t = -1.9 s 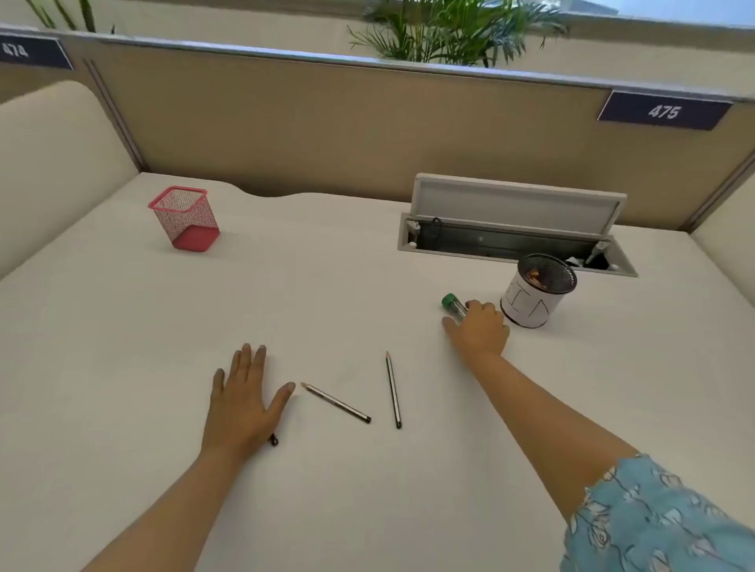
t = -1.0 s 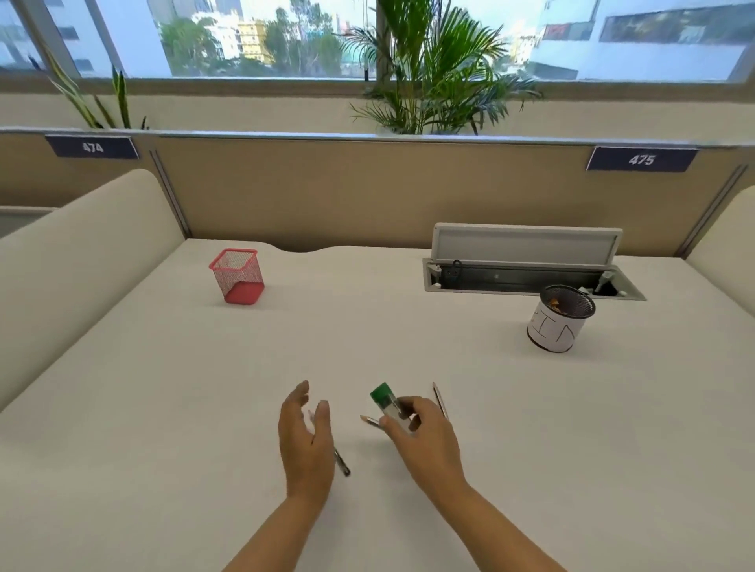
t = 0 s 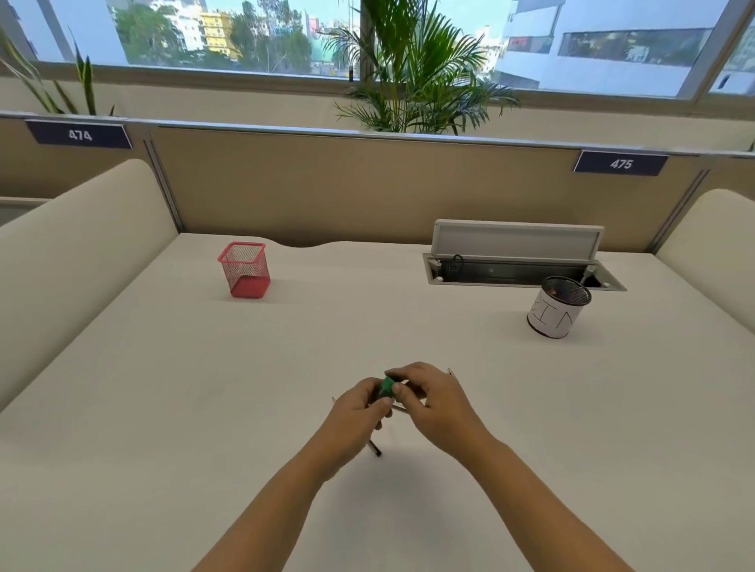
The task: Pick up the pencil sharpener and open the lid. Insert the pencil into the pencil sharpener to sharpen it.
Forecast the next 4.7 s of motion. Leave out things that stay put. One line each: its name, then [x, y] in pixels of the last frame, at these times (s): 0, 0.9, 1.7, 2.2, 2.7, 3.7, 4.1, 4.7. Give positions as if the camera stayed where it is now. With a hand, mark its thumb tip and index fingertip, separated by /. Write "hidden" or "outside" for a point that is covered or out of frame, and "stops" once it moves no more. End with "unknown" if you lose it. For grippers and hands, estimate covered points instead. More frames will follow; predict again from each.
clear pencil sharpener with green lid: [386, 390] [365, 394] [360, 388] [360, 391] [352, 378] [368, 359] [360, 363] [360, 358]
black striped pencil: hidden hidden [403, 369] [406, 382] [394, 402] [404, 389] stops
left hand: [387, 395]/[399, 393] [372, 401]/[379, 396] [367, 395]/[371, 377] [364, 398]/[373, 379] [332, 358]/[332, 359] [363, 341]/[370, 343] [357, 346]/[361, 353] [356, 342]/[361, 348]
right hand: [395, 384]/[382, 372] [444, 373]/[445, 373] [406, 366]/[404, 367] [410, 375]/[407, 374] [391, 414]/[392, 409] [411, 392]/[409, 414] [400, 401]/[403, 404] [394, 389]/[399, 398]

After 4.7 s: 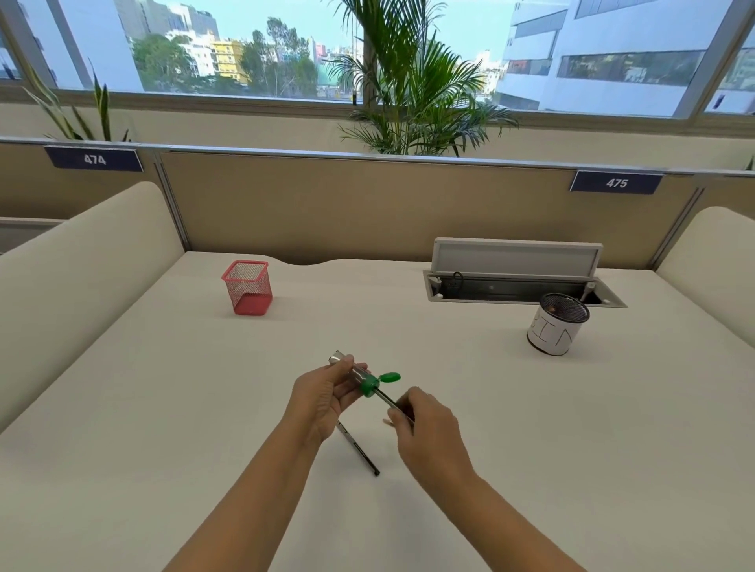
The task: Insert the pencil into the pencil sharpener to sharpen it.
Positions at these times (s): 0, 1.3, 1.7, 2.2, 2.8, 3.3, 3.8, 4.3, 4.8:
clear pencil sharpener with green lid: [357, 376] [360, 375] [369, 380] [372, 383] [398, 397] [398, 399] [378, 400] [364, 405] [363, 406]
black striped pencil: [395, 405] [394, 402] [396, 418] [397, 412] [435, 416] [494, 422] [502, 423] [500, 424] [506, 431]
black striped pencil: [388, 422] [388, 422] [388, 422] [388, 422] [388, 422] [388, 422] [388, 422] [388, 422] [404, 434]
left hand: [353, 360]/[359, 365] [356, 359]/[359, 365] [365, 363]/[374, 369] [364, 366]/[371, 373] [390, 382]/[395, 386] [389, 387]/[394, 394] [370, 390]/[373, 395] [357, 396]/[358, 400] [356, 397]/[358, 401]
right hand: [391, 407]/[396, 416] [383, 393]/[393, 403] [391, 405]/[389, 416] [399, 404]/[393, 426] [424, 410]/[428, 432] [469, 419]/[467, 439] [494, 421]/[483, 416] [495, 423]/[493, 423] [423, 432]/[422, 421]

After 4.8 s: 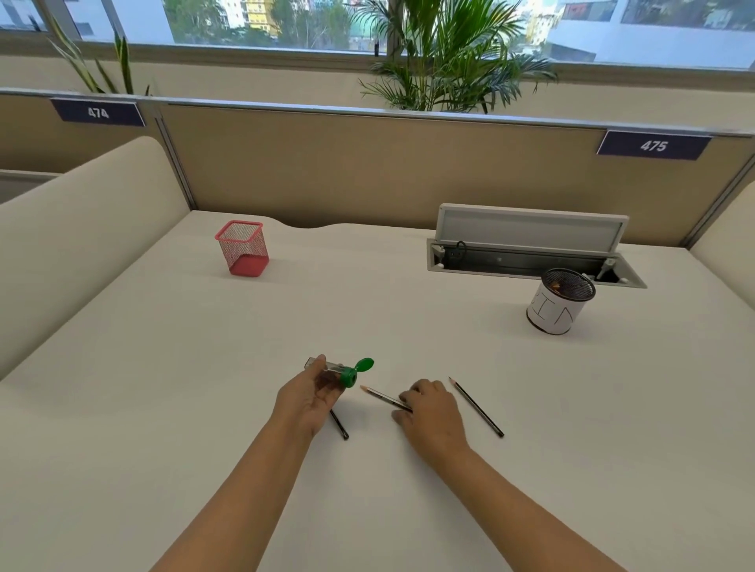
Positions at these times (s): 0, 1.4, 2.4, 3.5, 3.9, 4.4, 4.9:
clear pencil sharpener with green lid: [336, 372] [365, 366] [372, 367] [379, 367] [375, 366] [371, 369] [376, 372]
black striped pencil: [392, 401] [399, 391] [404, 389] [404, 401] [405, 387] [407, 398] [402, 404]
left hand: [330, 362]/[331, 366] [362, 353]/[367, 361] [370, 353]/[374, 362] [375, 350]/[383, 361] [370, 353]/[374, 363] [369, 356]/[371, 366] [370, 356]/[378, 366]
right hand: [398, 402]/[400, 391] [404, 393]/[401, 415] [401, 387]/[409, 395] [407, 393]/[393, 408] [400, 409]/[404, 409] [387, 392]/[401, 379] [402, 398]/[397, 405]

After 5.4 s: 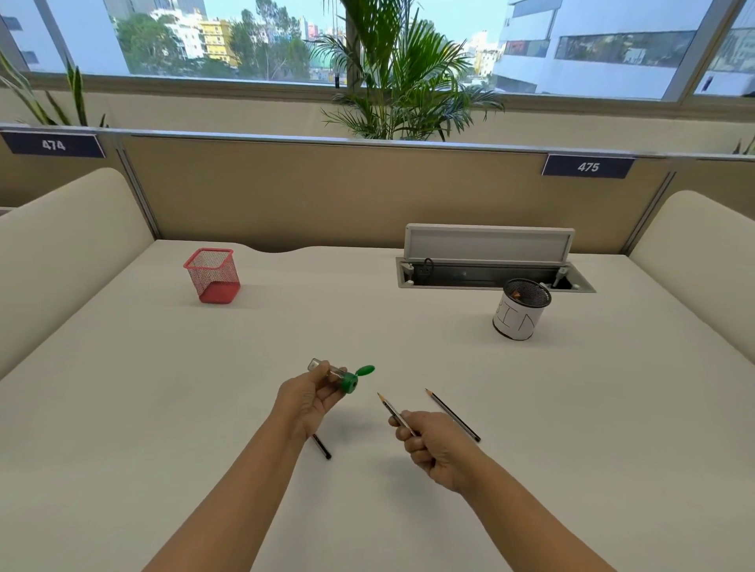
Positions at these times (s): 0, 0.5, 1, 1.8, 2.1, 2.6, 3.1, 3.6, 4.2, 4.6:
clear pencil sharpener with green lid: [337, 376] [335, 381] [344, 380] [348, 383] [350, 385] [357, 382] [354, 387] [329, 381] stops
black striped pencil: [401, 420] [399, 399] [395, 394] [398, 399] [397, 400] [385, 404] [382, 404] [427, 410] [442, 412] [442, 414]
left hand: [329, 365]/[337, 371] [327, 372]/[332, 378] [340, 370]/[341, 378] [342, 373]/[345, 382] [346, 374]/[348, 383] [352, 370]/[359, 377] [349, 375]/[356, 384] [323, 371]/[328, 378] stops
right hand: [403, 418]/[391, 426] [401, 411]/[394, 417] [393, 407]/[389, 403] [393, 403]/[389, 402] [393, 402]/[389, 396] [387, 410]/[375, 413] [383, 406]/[373, 423] [424, 419]/[419, 429] [444, 415]/[441, 411] [445, 415]/[443, 409]

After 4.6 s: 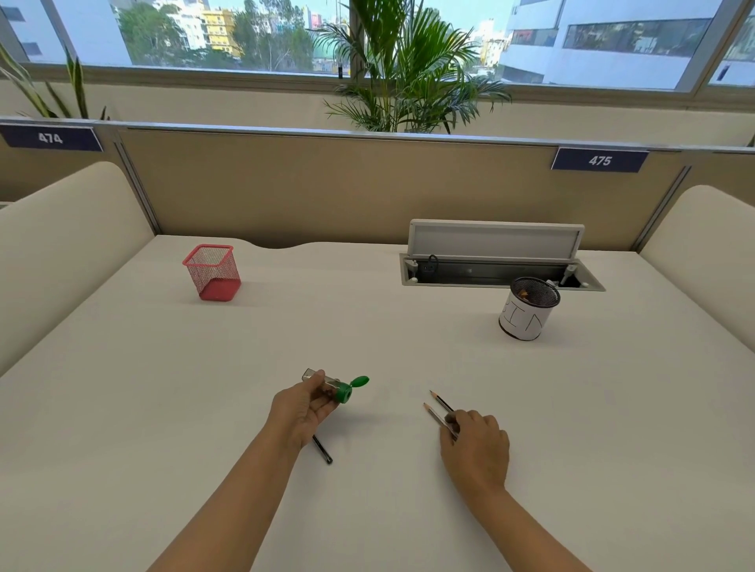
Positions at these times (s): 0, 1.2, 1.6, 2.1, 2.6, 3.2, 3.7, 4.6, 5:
clear pencil sharpener with green lid: [332, 387] [301, 395] [341, 389] [350, 389] [354, 391] [361, 395] [364, 392] [360, 390] [353, 388]
black striped pencil: [448, 428] [431, 431] stops
black striped pencil: [320, 447] [353, 430] [403, 419] [402, 420] [399, 416] [393, 433] [387, 428] [391, 406] [387, 414]
left hand: [325, 377]/[329, 383] [295, 389]/[298, 394] [336, 382]/[338, 387] [346, 381]/[349, 389] [352, 378]/[353, 386] [362, 384]/[366, 391] [361, 378]/[366, 387] [357, 377]/[361, 387] [351, 376]/[354, 385]
right hand: [449, 419]/[447, 412] [378, 438]/[373, 443] [430, 432]/[410, 428] [427, 430]/[408, 420] [421, 427]/[407, 415] [392, 407]/[379, 429] [393, 420]/[386, 433] [389, 427]/[396, 432] [376, 411]/[384, 411]

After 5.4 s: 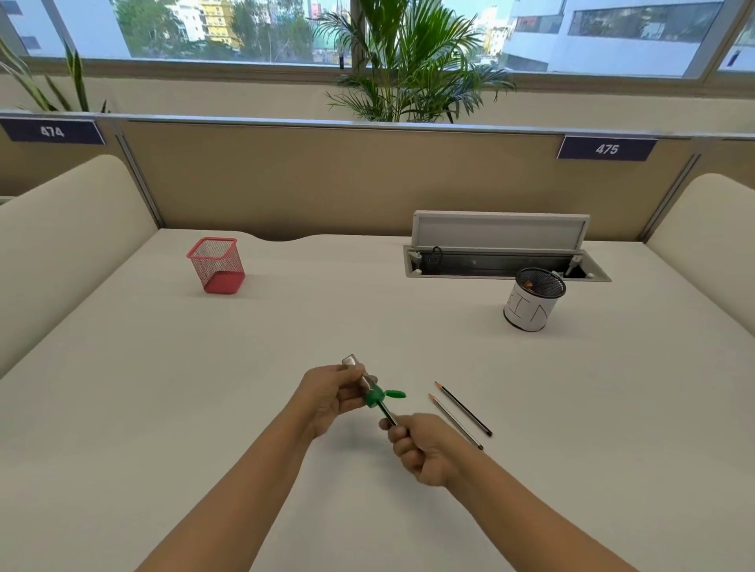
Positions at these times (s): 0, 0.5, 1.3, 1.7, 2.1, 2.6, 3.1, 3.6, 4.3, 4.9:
clear pencil sharpener with green lid: [367, 383] [364, 381] [330, 375] [326, 382] [328, 382] [340, 375] [349, 359] [358, 361] [368, 372] [362, 370]
black striped pencil: [455, 421] [455, 421] [455, 421] [455, 421] [455, 421] [446, 400] [407, 386] [410, 395] [407, 417] [394, 419]
black striped pencil: [392, 419] [398, 407] [419, 432] [415, 413] [419, 416] [414, 415] [414, 415] [414, 415] hidden hidden
left hand: [362, 369]/[369, 378] [362, 369]/[366, 379] [325, 368]/[329, 374] [321, 376]/[323, 380] [322, 375]/[326, 380] [333, 367]/[337, 372] [341, 350]/[346, 355] [351, 349]/[359, 356] [363, 360]/[373, 367] [357, 356]/[365, 365]
right hand: [391, 416]/[384, 424] [392, 403]/[396, 406] [411, 418]/[401, 428] [414, 406]/[412, 410] [416, 410]/[418, 417] [450, 402]/[451, 406] [411, 392]/[404, 401] [409, 383]/[401, 391] [397, 398]/[388, 407] [390, 392]/[380, 404]

